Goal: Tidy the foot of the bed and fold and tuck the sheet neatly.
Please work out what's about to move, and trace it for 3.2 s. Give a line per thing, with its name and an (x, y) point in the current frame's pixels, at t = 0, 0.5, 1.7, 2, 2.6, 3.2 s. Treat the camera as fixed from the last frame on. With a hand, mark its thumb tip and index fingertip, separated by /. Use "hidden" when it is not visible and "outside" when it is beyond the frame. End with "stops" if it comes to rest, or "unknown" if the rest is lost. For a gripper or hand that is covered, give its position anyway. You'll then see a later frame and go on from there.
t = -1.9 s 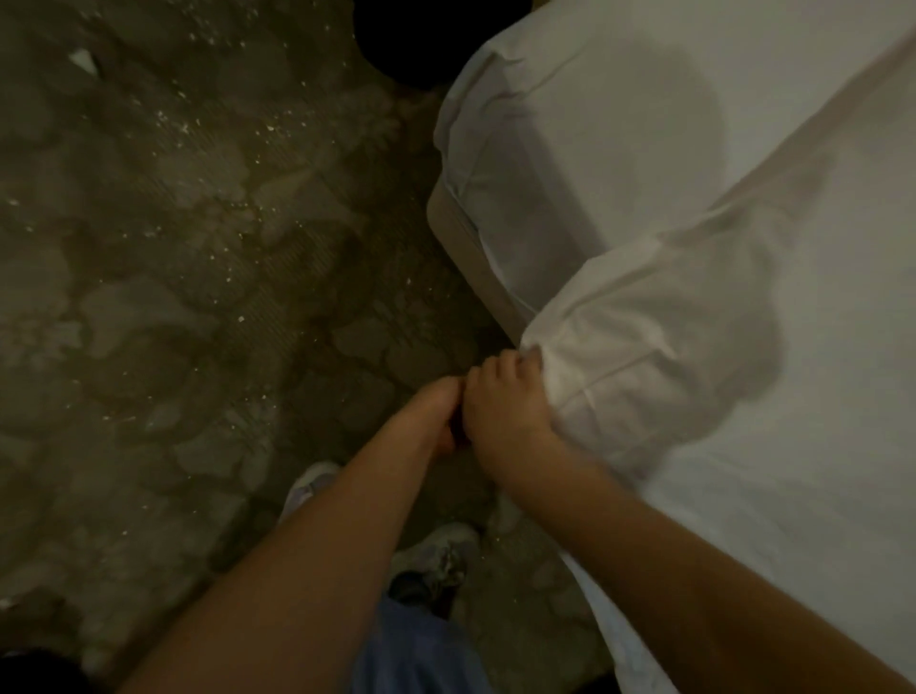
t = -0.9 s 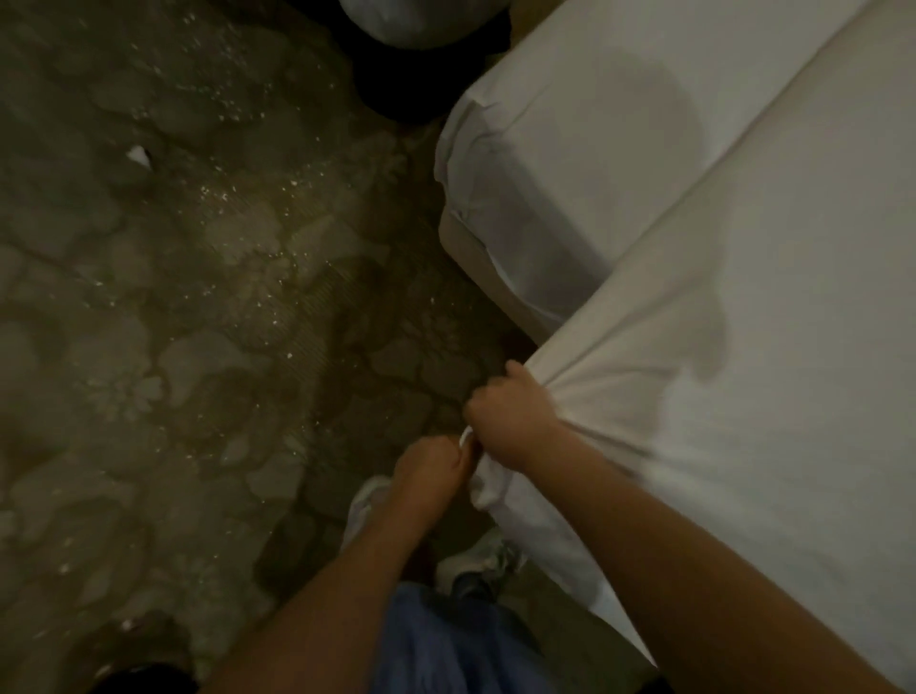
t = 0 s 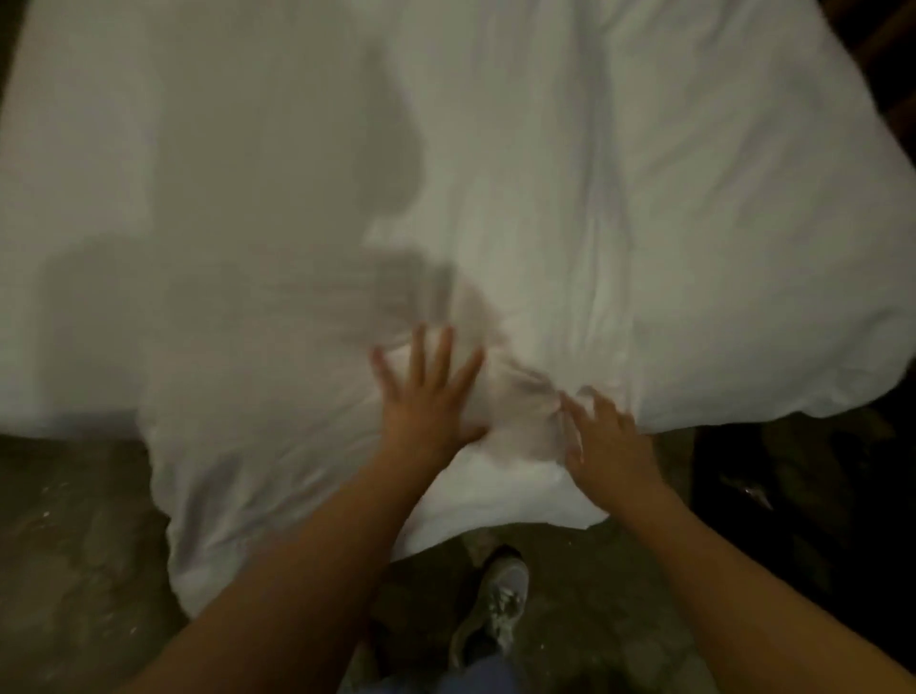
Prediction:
white quilt: (501, 215) (573, 209) (592, 113) (569, 69) (555, 65) (821, 101)
left hand: (496, 414)/(486, 340) (607, 372)/(670, 349) (649, 357)/(686, 301) (526, 205)/(531, 142) (649, 253)/(650, 209) outside
right hand: (564, 438)/(565, 386) (540, 431)/(615, 394) (622, 518)/(650, 523) (554, 201)/(571, 171) (692, 273)/(703, 245) outside

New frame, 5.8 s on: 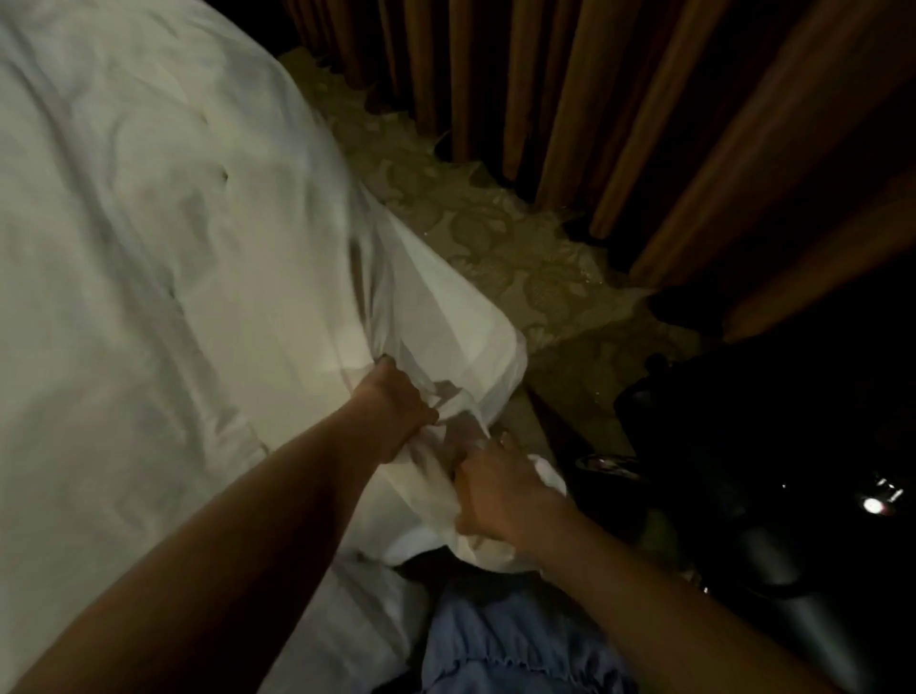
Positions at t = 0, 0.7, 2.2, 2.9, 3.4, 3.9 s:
white quilt: (186, 301) outside (31, 681) outside (86, 686) outside
left hand: (383, 444)/(424, 418) outside/(301, 646) outside outside/(284, 685) outside outside
right hand: (452, 504)/(464, 465) outside outside outside/(320, 656) outside/(319, 665) outside

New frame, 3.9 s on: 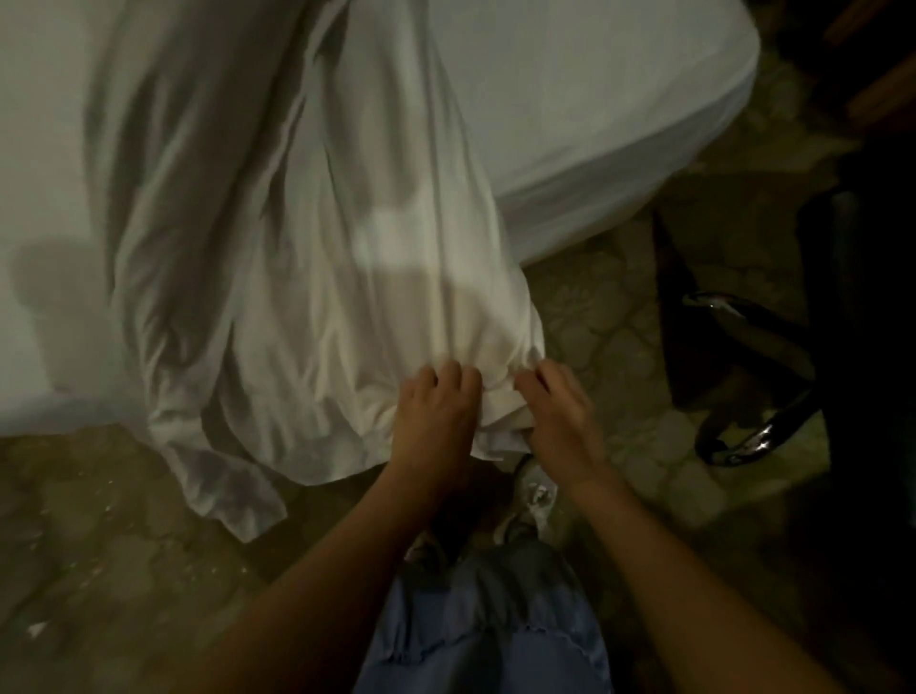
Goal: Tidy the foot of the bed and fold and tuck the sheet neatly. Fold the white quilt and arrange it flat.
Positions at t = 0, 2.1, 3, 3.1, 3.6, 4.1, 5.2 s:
white quilt: (308, 243) outside outside outside (95, 3) (175, 54) (239, 45)
left hand: (462, 413)/(466, 380) (232, 159)/(294, 153) outside outside (14, 230)/(36, 230) (51, 328)/(98, 318) (175, 287)/(234, 180)
right hand: (508, 431)/(515, 381) (157, 287)/(224, 297) (209, 396)/(230, 372) (236, 404)/(237, 380) (180, 441)/(169, 436) (134, 430)/(178, 419) (374, 366)/(418, 375)

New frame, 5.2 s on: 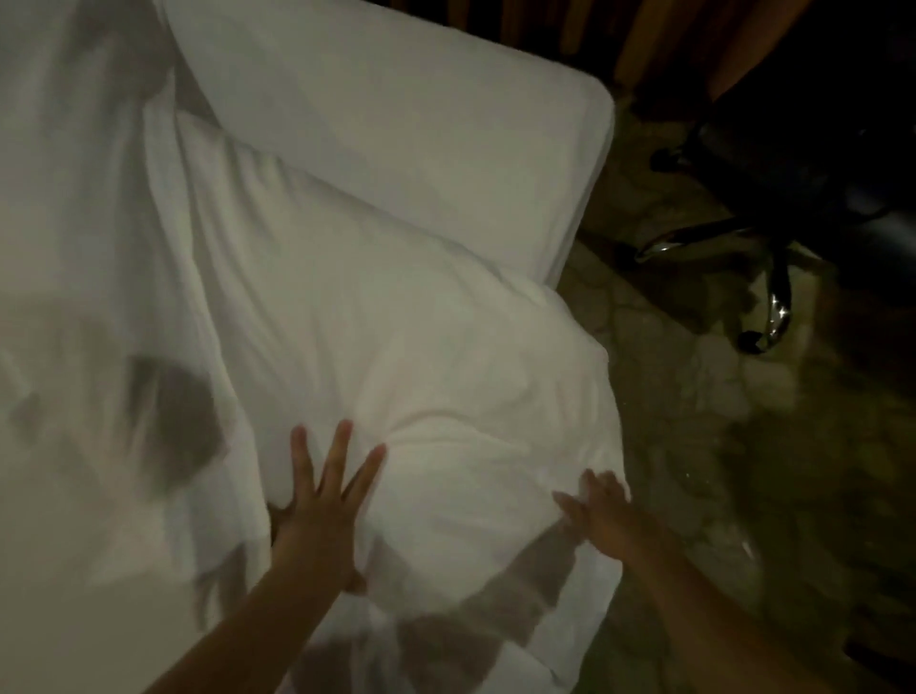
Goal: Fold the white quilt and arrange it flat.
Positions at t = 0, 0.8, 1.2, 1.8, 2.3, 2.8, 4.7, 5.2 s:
white quilt: (272, 329) (392, 336) (412, 307) (342, 319) (214, 324) (139, 327) outside outside
left hand: (378, 577)/(370, 436) (570, 393)/(576, 344) (582, 369)/(566, 359) (561, 409)/(570, 357) (263, 546)/(287, 431) (165, 481)/(215, 408) outside outside/(11, 477)
right hand: (560, 492)/(582, 469) (570, 422)/(555, 376) (630, 432)/(607, 405) (652, 400)/(656, 407) (328, 606)/(328, 519) (165, 590)/(251, 526) (132, 590)/(126, 596) outside/(187, 668)

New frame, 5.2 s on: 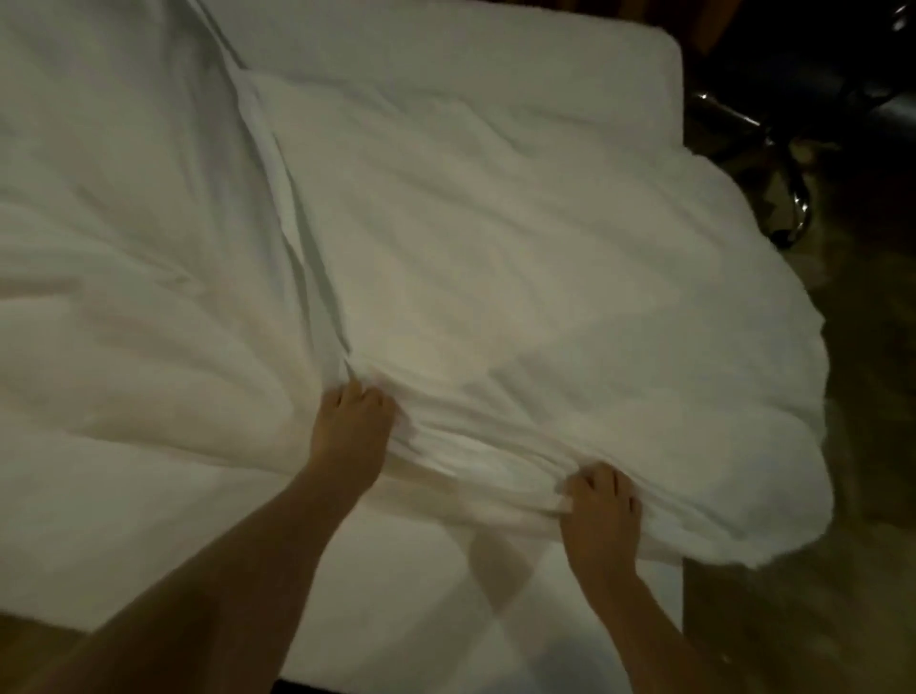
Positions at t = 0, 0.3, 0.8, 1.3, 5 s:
white quilt: (351, 272) (403, 269) (481, 287) (445, 300) (445, 263)
left hand: (375, 418)/(386, 395) (481, 411)/(494, 382) (462, 463)/(456, 437) (433, 505)/(432, 481) (489, 409)/(519, 342)
right hand: (571, 530)/(570, 502) (623, 491)/(615, 476) (604, 514)/(601, 499) (608, 508)/(593, 523) (699, 428)/(698, 411)

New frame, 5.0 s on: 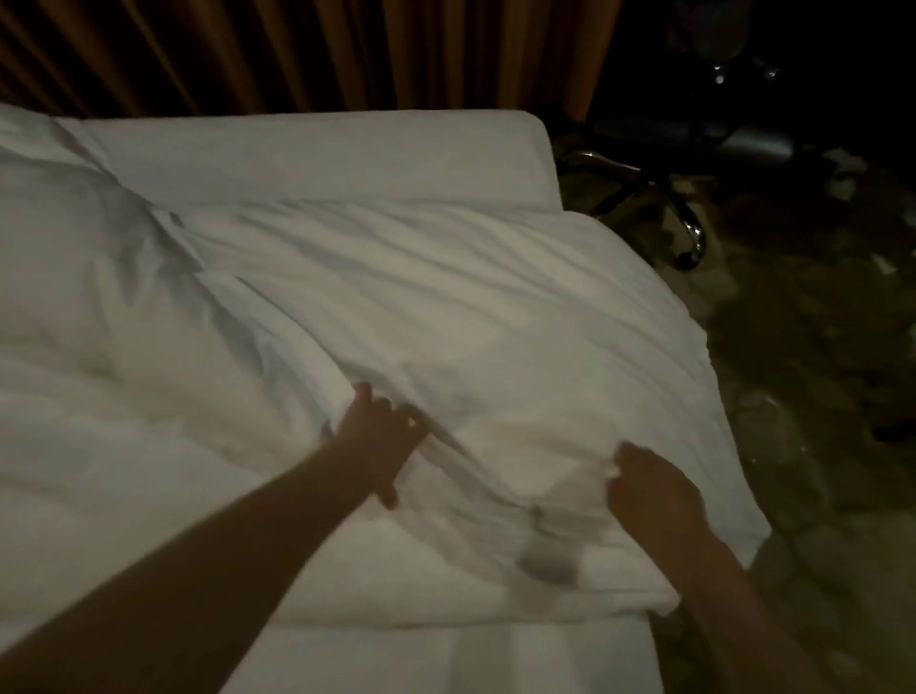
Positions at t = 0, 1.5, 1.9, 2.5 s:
white quilt: (329, 358) hidden (91, 380) (132, 392)

